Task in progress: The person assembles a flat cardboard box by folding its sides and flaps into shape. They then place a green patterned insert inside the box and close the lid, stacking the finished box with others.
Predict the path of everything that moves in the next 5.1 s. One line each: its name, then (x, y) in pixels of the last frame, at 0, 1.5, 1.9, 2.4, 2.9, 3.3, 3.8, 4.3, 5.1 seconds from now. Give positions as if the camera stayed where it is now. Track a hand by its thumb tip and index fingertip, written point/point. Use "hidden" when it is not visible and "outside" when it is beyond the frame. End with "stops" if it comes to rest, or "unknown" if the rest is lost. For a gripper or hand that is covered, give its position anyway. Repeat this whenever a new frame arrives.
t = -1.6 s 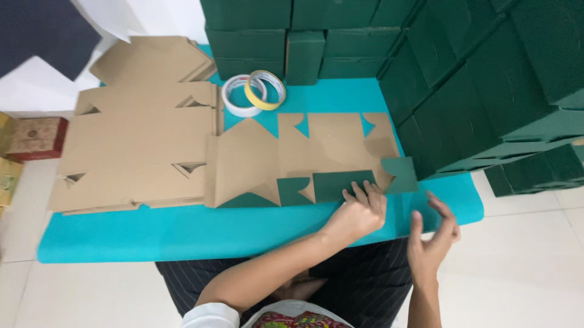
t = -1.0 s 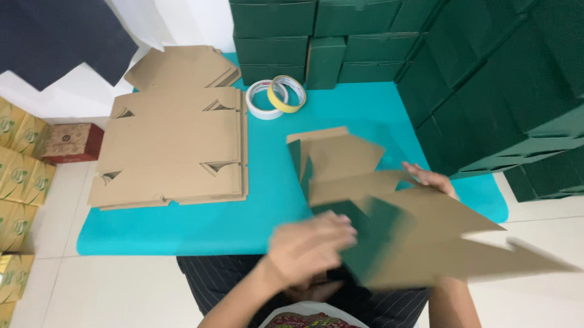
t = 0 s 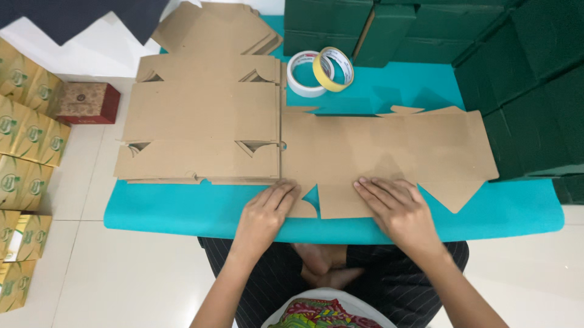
left hand: (291, 199)/(299, 190) (294, 175)/(281, 157) (339, 226)/(321, 186) (346, 231)/(336, 182) (340, 224)/(335, 183) (342, 224)/(335, 184) (347, 221)/(337, 186) (335, 183)/(325, 159) (342, 187)/(344, 176)
right hand: (368, 202)/(355, 185) (303, 182)/(310, 141) (337, 206)/(336, 169) (381, 223)/(378, 187) (379, 217)/(374, 187) (399, 214)/(393, 205) (392, 230)/(390, 204) (369, 181)/(383, 149) (369, 198)/(350, 188)

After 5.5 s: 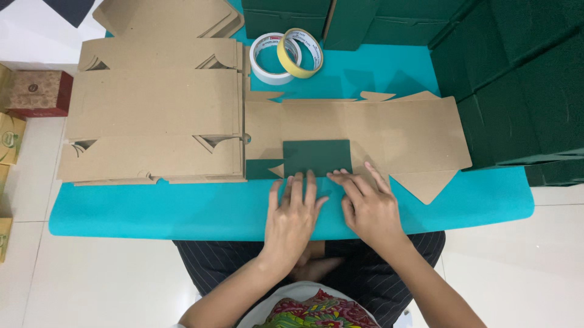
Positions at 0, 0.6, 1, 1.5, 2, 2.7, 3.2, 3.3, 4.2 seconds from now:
green and brown folding cardboard box: (352, 141) (352, 141) (353, 141) (350, 141) (354, 141) (354, 139) (351, 136) (349, 135) (341, 134)
left hand: (328, 197)/(311, 175) (361, 204)/(336, 181) (353, 218)/(355, 195) (366, 214)/(353, 183) (378, 224)/(364, 201) (341, 191)/(350, 173) (353, 195)/(363, 172) (356, 195)/(360, 173) (372, 179)/(376, 168)
right hand: (350, 189)/(328, 177) (369, 198)/(365, 159) (415, 191)/(399, 188) (382, 217)/(388, 180) (380, 216)/(385, 180) (374, 184)/(376, 171) (368, 148)/(370, 139) (368, 147)/(371, 137) (388, 177)/(399, 143)

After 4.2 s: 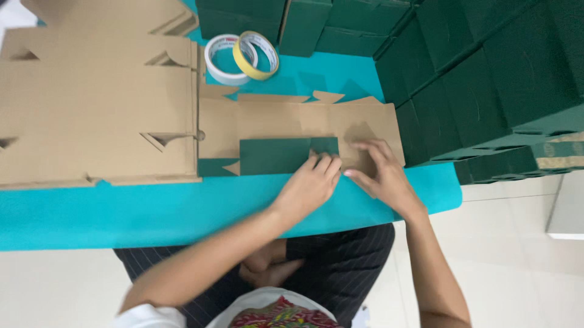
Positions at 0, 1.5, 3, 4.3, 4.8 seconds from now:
left hand: (331, 178)/(335, 168) (353, 172)/(341, 166) (345, 176)/(347, 173) (211, 176)/(209, 172) (241, 175)/(236, 175)
right hand: (345, 175)/(354, 144) (397, 187)/(390, 176) (380, 178)/(385, 160) (312, 164)/(317, 146) (293, 170)/(286, 168)

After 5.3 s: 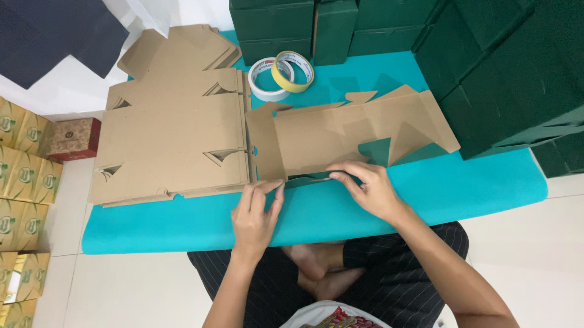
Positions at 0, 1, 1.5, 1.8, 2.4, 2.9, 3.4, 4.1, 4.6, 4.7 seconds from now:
green and brown folding cardboard box: (347, 139) (353, 136) (358, 139) (354, 140) (361, 132) (360, 133) (347, 133) (340, 135) stops
left hand: (282, 182)/(277, 190) (294, 180)/(304, 181) (305, 183)/(304, 170) (301, 175)/(295, 175) (302, 174)/(298, 176) (308, 177)/(303, 180) (313, 179)/(307, 182) stops
right hand: (332, 172)/(324, 169) (328, 172)/(316, 176) (391, 178)/(404, 151) (394, 171)/(399, 163) (370, 162)/(370, 164) (364, 169)/(365, 173) (355, 170)/(342, 172) (350, 173)/(340, 181) (356, 178)/(334, 167) (361, 187)/(343, 166)

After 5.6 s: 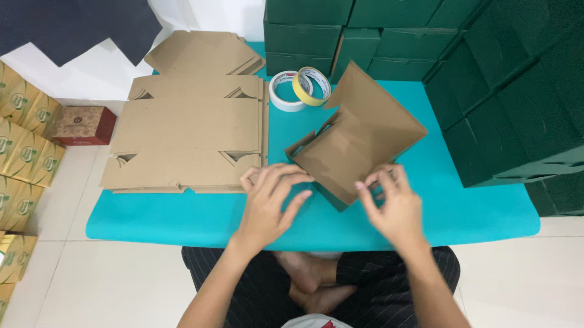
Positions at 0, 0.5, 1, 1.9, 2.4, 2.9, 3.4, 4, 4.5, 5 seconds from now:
green and brown folding cardboard box: (351, 146) (354, 161) (353, 157) (357, 150) (358, 152) (355, 148) (358, 147) (348, 148) (347, 149) (356, 146)
left hand: (309, 191)/(309, 179) (331, 203)/(342, 200) (337, 191)/(338, 181) (328, 178)/(328, 175) (329, 183)/(331, 180) (332, 183)/(332, 181) (314, 193)/(324, 186) (319, 180)/(313, 181) (317, 181)/(312, 185) (324, 188)/(327, 192)
right hand: (357, 186)/(369, 187) (387, 140)/(373, 138) (349, 190)/(356, 184) (382, 183)/(385, 185) (373, 183)/(375, 183) (352, 189)/(355, 186) (359, 187)/(352, 182) (355, 187)/(355, 194) (353, 188)/(352, 193) (351, 195)/(348, 199)

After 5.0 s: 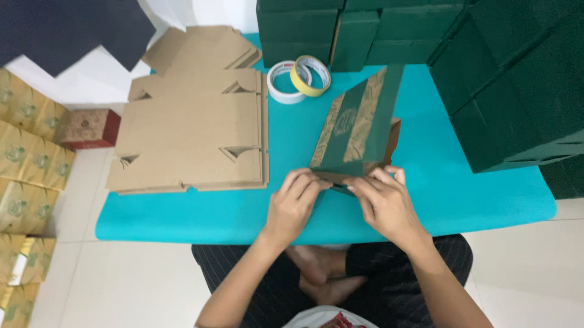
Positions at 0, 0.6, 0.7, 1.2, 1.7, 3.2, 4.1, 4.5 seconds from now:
green and brown folding cardboard box: (356, 137) (355, 147) (347, 147) (344, 149) stops
left hand: (324, 181)/(328, 185) (359, 228)/(326, 185) (346, 212)/(318, 172) (310, 176)/(301, 149) (293, 129)/(306, 103) (293, 164)/(303, 143) (301, 177)/(306, 152) (310, 188)/(309, 151)
right hand: (353, 187)/(351, 191) (404, 126)/(407, 102) (402, 133)/(391, 117) (387, 175)/(393, 147) (410, 134)/(403, 103) (395, 165)/(383, 147) (376, 180)/(371, 151) (371, 175)/(362, 160)

